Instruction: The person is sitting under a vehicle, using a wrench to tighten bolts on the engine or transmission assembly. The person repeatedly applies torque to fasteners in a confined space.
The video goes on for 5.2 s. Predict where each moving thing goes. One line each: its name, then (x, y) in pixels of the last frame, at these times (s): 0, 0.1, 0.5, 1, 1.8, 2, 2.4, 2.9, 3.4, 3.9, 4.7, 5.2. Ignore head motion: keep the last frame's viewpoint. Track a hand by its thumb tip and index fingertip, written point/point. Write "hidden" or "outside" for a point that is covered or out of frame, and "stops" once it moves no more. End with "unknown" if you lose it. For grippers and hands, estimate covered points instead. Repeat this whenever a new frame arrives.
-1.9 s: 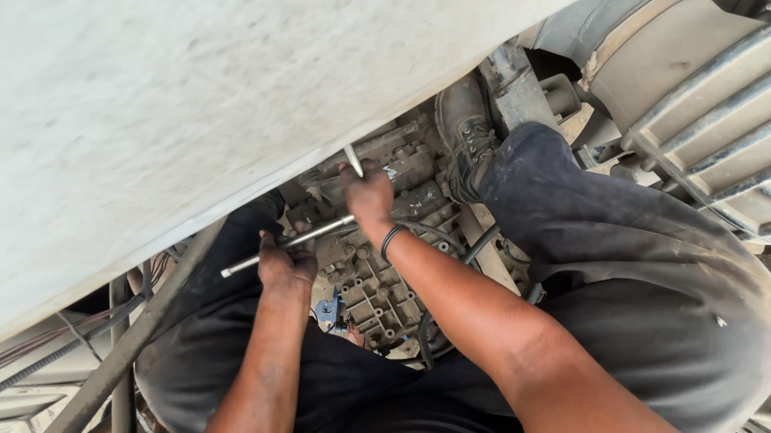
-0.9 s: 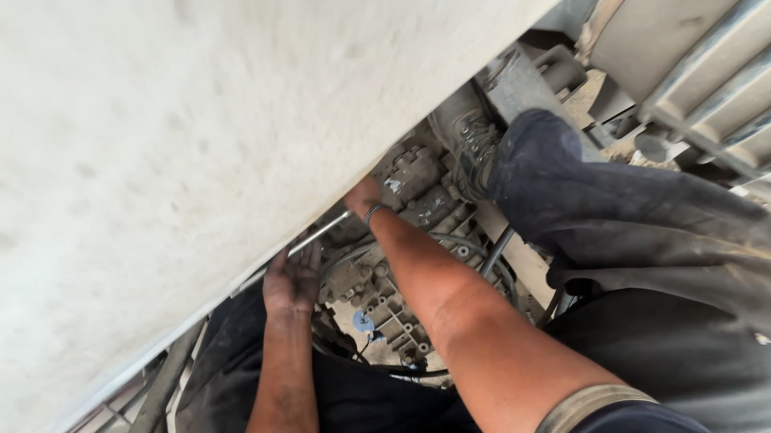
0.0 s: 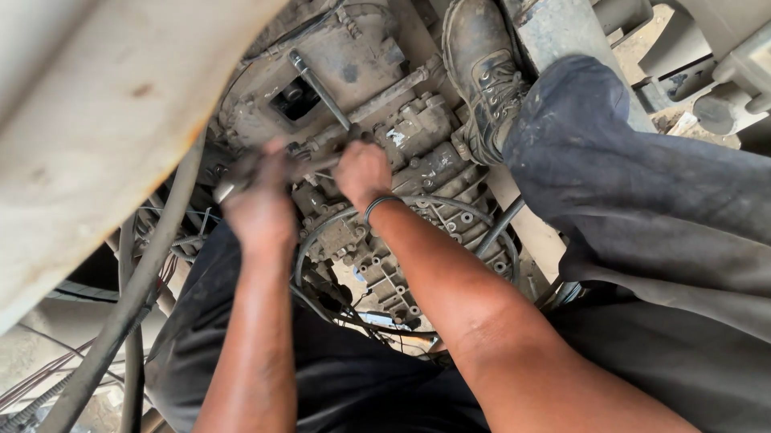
steel socket wrench with extension bar: (316, 166) (343, 127) (352, 152) (319, 161) (307, 179) (307, 179) (304, 182) (308, 177) (348, 137) (330, 158) (309, 178) (312, 186)
left hand: (278, 147)/(282, 151) (349, 105)/(341, 121) (469, 74)/(447, 70) (285, 159)/(296, 166) (246, 195)/(253, 196) (218, 205)/(233, 208) (239, 212)/(254, 199) (229, 193)/(233, 194) (435, 52)/(428, 46) (307, 158)/(298, 159) (234, 200)/(231, 200) (248, 215)/(256, 208)
right hand: (345, 158)/(351, 163) (346, 148)/(352, 151) (364, 136)/(354, 137) (352, 150)/(353, 155) (354, 160)/(357, 119) (353, 154)/(347, 117) (350, 160)/(338, 117) (338, 172)/(346, 108) (357, 134)/(354, 118) (347, 156)/(353, 150) (344, 172)/(359, 119) (362, 164)/(344, 113)

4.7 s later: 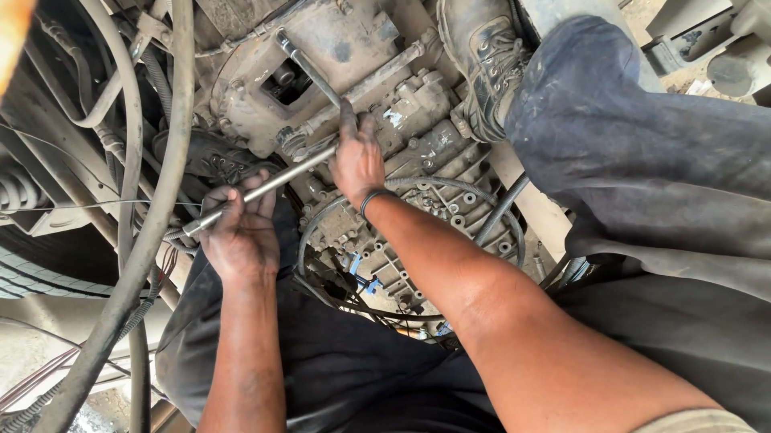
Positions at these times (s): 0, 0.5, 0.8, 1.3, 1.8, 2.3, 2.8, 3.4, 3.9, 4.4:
steel socket wrench with extension bar: (308, 164) (314, 174) (312, 167) (349, 119) (330, 152) (314, 165) (349, 118) (343, 101) (313, 167) (323, 167)
left hand: (233, 191)/(231, 191) (254, 209)/(261, 202) (228, 193)/(245, 199) (446, 41)/(441, 29) (298, 138)/(314, 154) (227, 183)/(234, 183) (340, 68)/(342, 84) (431, 55)/(423, 52) (240, 184)/(243, 179) (247, 202)/(263, 197)
right hand: (344, 156)/(353, 99) (362, 146)/(338, 95) (356, 153)/(350, 95) (349, 128)/(351, 110) (347, 145)/(361, 108) (353, 153)/(354, 107) (343, 131)/(351, 126) (351, 123)/(349, 114) (338, 134)/(338, 142) (349, 128)/(345, 124)

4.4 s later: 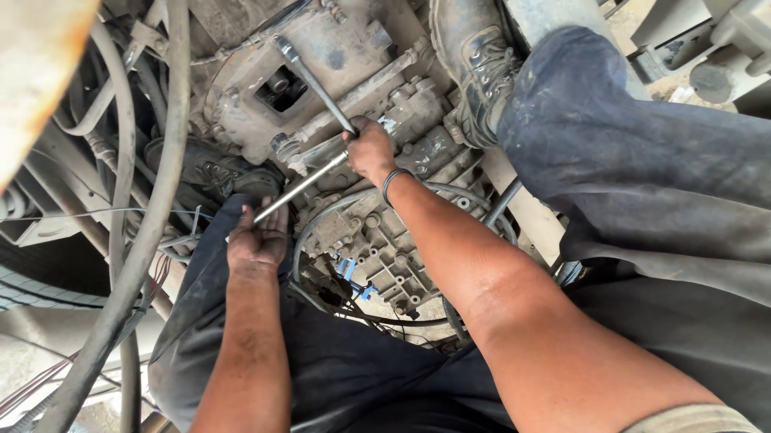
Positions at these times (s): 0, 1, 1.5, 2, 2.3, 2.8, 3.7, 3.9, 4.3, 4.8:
steel socket wrench with extension bar: (320, 173) (345, 128) (323, 169) (323, 179) (323, 176) (322, 150) (317, 173) (317, 174) (317, 177) (317, 168)
left hand: (245, 208)/(261, 203) (437, 29)/(417, 46) (252, 175)/(274, 183) (238, 231)/(262, 221) (208, 214)/(230, 219) (229, 132)/(240, 136) (237, 162)/(267, 173) (217, 189)/(246, 193) (222, 211)/(236, 208) (256, 174)/(272, 175)
right hand: (347, 134)/(343, 130) (383, 83)/(366, 84) (354, 128)/(348, 143) (351, 131)/(356, 132) (348, 126)/(349, 134) (353, 120)/(346, 132) (345, 148)/(340, 159) (344, 125)/(348, 137) (347, 138)/(353, 143) (331, 133)/(336, 140)

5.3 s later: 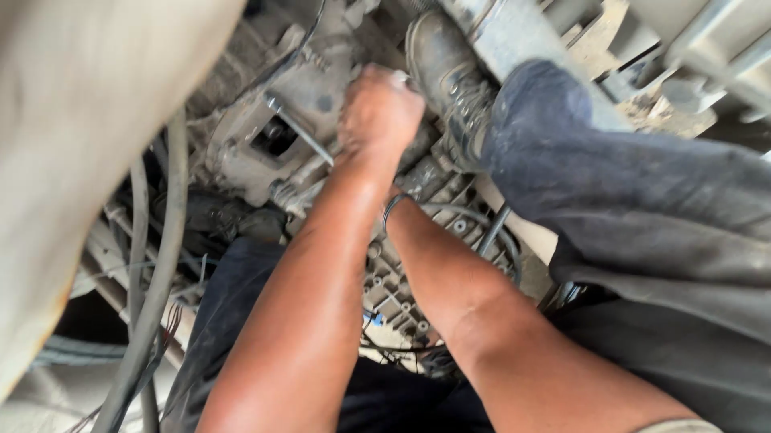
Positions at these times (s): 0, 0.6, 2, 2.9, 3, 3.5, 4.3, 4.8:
steel socket wrench with extension bar: (328, 158) (312, 209) (298, 213) (306, 209) (304, 208) (303, 200) (318, 188) (312, 210)
left hand: (400, 79)/(389, 93) (253, 223)/(271, 223) (221, 257)/(237, 250) (224, 253)/(242, 253) (229, 246)/(244, 245) (252, 210)/(260, 213) (274, 189)/(290, 199) (217, 260)/(232, 262)
right hand: (347, 147)/(334, 148) (334, 173)/(332, 177) (315, 174)/(324, 176) (321, 156)/(330, 164) (324, 159)/(325, 174) (331, 158)/(329, 174) (335, 152)/(338, 173) (330, 162)/(338, 166)

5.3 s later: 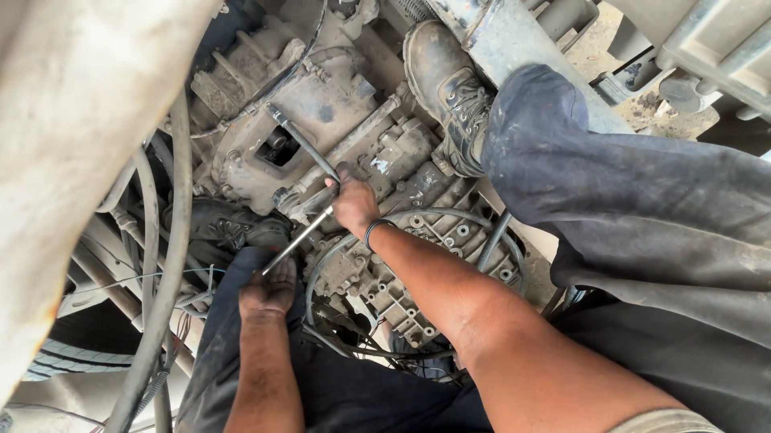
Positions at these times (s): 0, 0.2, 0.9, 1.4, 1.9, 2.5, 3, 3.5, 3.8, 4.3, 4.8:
steel socket wrench with extension bar: (316, 224) (316, 223) (311, 226) (317, 207) (315, 207) (316, 211) (322, 203) (352, 182) (374, 175) (342, 197) (303, 227)
left hand: (256, 272)/(273, 257) (258, 271)/(275, 257) (225, 278)/(242, 289) (253, 241)/(264, 254) (232, 222)/(245, 227) (256, 240)/(270, 254) (263, 199)/(271, 237) (347, 124)/(346, 153) (389, 86)/(380, 117) (335, 187)/(338, 179) (202, 277)/(220, 279)
right hand: (329, 183)/(337, 186) (328, 177)/(336, 183) (329, 169)/(335, 172) (330, 160)/(333, 182) (329, 175)/(326, 187) (328, 167)/(330, 185) (333, 159)/(329, 183) (338, 173)/(340, 188) (351, 164)/(365, 175) (341, 184)/(334, 187) (324, 174)/(335, 192)

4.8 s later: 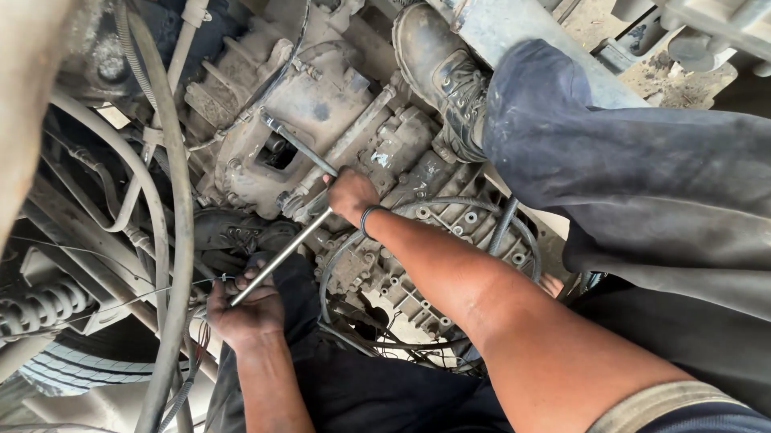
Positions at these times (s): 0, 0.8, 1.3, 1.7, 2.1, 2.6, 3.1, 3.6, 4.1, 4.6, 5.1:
steel socket wrench with extension bar: (308, 230) (305, 222) (312, 215) (314, 217) (315, 218) (320, 212) (329, 202) (325, 199) (354, 219) (349, 296) (373, 346)
left hand: (214, 287)/(231, 287) (160, 302)/(200, 300) (216, 266)/(243, 280) (224, 254)/(251, 276) (254, 261)/(271, 277) (273, 246)/(281, 266) (310, 211)/(318, 214) (291, 202)/(296, 214) (285, 251)/(302, 255) (208, 377)/(248, 397) outside
right hand: (325, 174)/(338, 191) (313, 167)/(329, 189) (315, 171)/(324, 192) (315, 169)/(323, 189) (323, 169)/(320, 177) (322, 168)/(327, 176) (321, 169)/(325, 177) (325, 178)/(331, 185) (366, 159)/(378, 164) (368, 229)/(376, 234) (372, 247)/(389, 253)

